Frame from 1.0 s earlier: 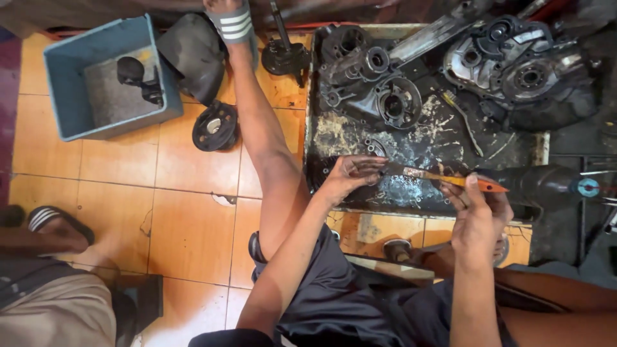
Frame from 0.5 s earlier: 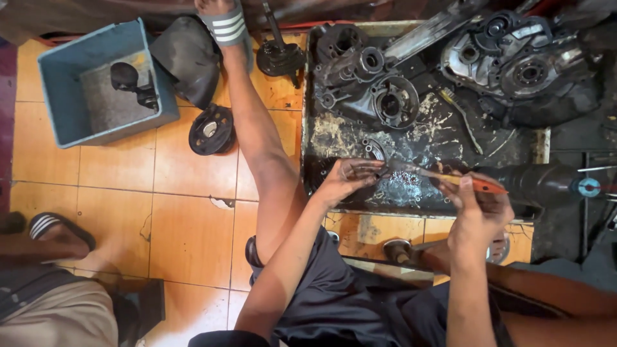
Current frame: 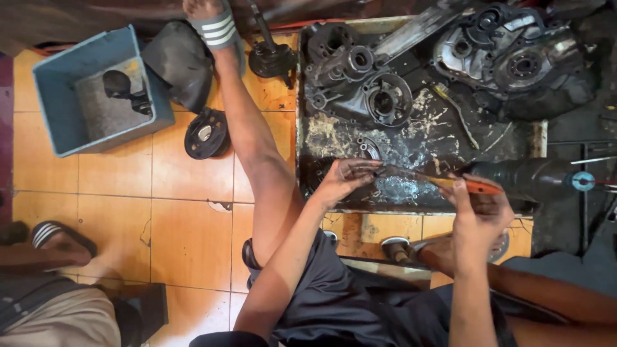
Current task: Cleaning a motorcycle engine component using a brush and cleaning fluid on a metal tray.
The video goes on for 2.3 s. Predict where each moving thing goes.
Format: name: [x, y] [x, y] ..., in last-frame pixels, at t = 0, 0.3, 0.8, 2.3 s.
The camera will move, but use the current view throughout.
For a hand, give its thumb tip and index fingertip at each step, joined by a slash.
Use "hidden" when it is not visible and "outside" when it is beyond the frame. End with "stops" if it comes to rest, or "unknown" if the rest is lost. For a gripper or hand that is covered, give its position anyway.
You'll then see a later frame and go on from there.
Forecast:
right hand: [458, 180]/[470, 180] [459, 178]/[469, 175] [459, 185]/[467, 184] [448, 173]/[455, 175]

